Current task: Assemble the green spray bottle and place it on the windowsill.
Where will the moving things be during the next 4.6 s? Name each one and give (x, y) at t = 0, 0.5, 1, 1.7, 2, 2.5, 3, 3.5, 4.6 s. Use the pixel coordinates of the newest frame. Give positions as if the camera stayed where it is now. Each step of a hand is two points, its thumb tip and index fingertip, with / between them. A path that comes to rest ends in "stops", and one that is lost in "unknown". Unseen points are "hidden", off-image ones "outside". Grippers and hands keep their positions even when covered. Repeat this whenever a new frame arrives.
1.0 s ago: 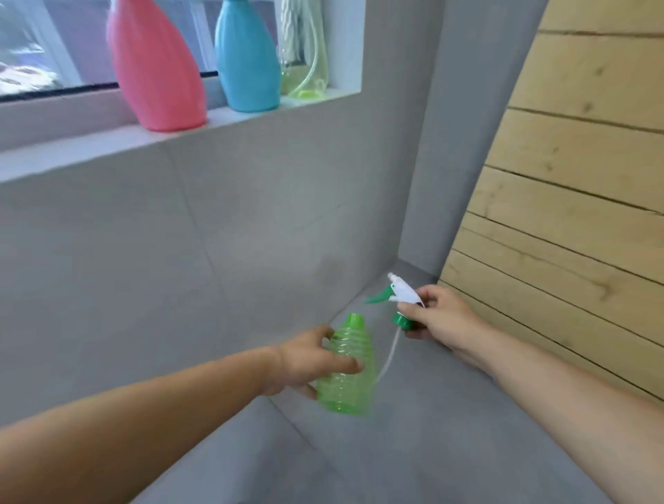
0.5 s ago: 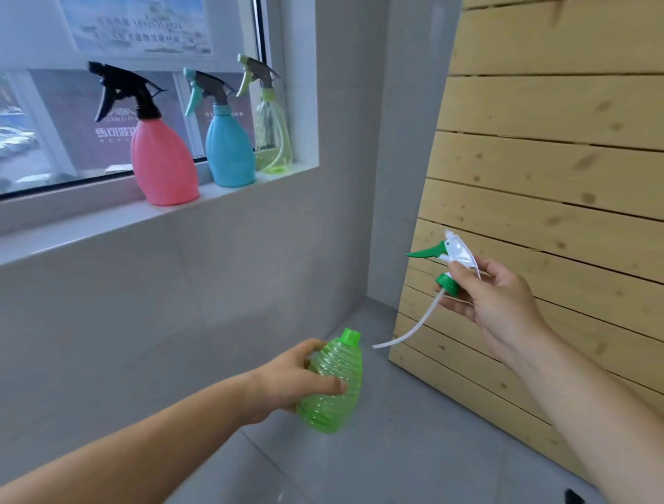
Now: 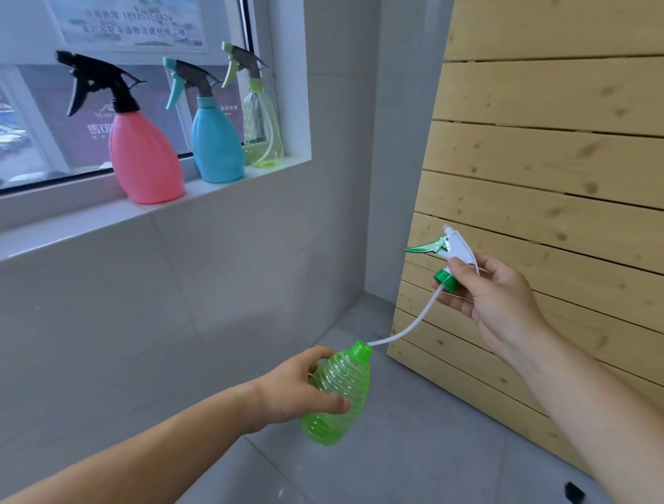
green ribbed bottle body: (338, 395) (358, 386) (354, 394) (359, 396) (359, 393) (357, 396) (357, 386) (355, 370) (281, 288)
white and green trigger spray head: (456, 249) (389, 286) (381, 297) (378, 303) (383, 301) (379, 304) (374, 293) (366, 277) (270, 197)
left hand: (348, 409)/(346, 370) (370, 395)/(364, 358) (365, 395)/(367, 365) (370, 394)/(370, 363) (370, 391)/(371, 361) (369, 394)/(369, 363) (366, 383)/(371, 352) (367, 364)/(374, 359) (269, 277)/(281, 270)
right hand: (452, 261)/(451, 256) (387, 307)/(383, 298) (378, 312)/(376, 308) (367, 327)/(372, 317) (368, 326)/(364, 314) (355, 324)/(361, 322) (368, 317)/(361, 306) (368, 305)/(357, 294) (304, 293)/(300, 272)

